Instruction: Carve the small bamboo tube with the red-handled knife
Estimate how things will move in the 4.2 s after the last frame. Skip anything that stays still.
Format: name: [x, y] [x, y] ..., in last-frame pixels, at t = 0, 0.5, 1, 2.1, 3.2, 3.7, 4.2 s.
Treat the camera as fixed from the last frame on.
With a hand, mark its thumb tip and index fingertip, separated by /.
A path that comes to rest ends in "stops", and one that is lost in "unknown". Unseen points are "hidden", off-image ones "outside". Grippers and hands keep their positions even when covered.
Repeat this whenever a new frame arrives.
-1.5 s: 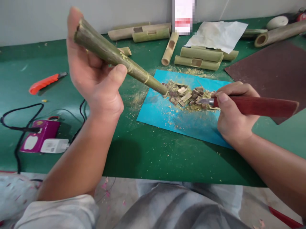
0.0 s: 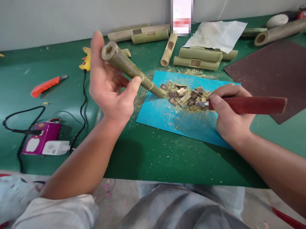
small green bamboo tube: [136, 72] [133, 74] [180, 104] [184, 115] [187, 115] stops
red-handled carving knife: [241, 105] [241, 105] [252, 110] [219, 106] [218, 104] [218, 105] [227, 110]
left hand: [137, 82]/[91, 37] [138, 79]/[99, 41] [165, 97]/[159, 90] [170, 114]/[173, 108] [172, 114]/[178, 109] stops
right hand: [212, 96]/[213, 103] [211, 96]/[213, 103] [218, 97]/[223, 97] [188, 116]/[193, 110] [189, 112]/[193, 109] [189, 112]/[194, 110] [196, 109]/[207, 115]

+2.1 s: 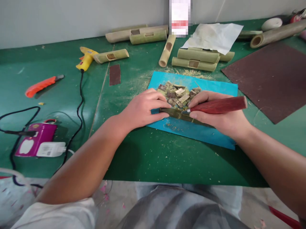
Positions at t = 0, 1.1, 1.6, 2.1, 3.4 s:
small green bamboo tube: [182, 116] [185, 116] [185, 116] [186, 116] [188, 116]
red-handled carving knife: [216, 106] [216, 105] [216, 105] [224, 111] [236, 108]
right hand: [186, 117]/[191, 110] [187, 113]/[191, 110] [188, 113]/[192, 110] [194, 110]/[205, 116] [196, 108]/[210, 115]

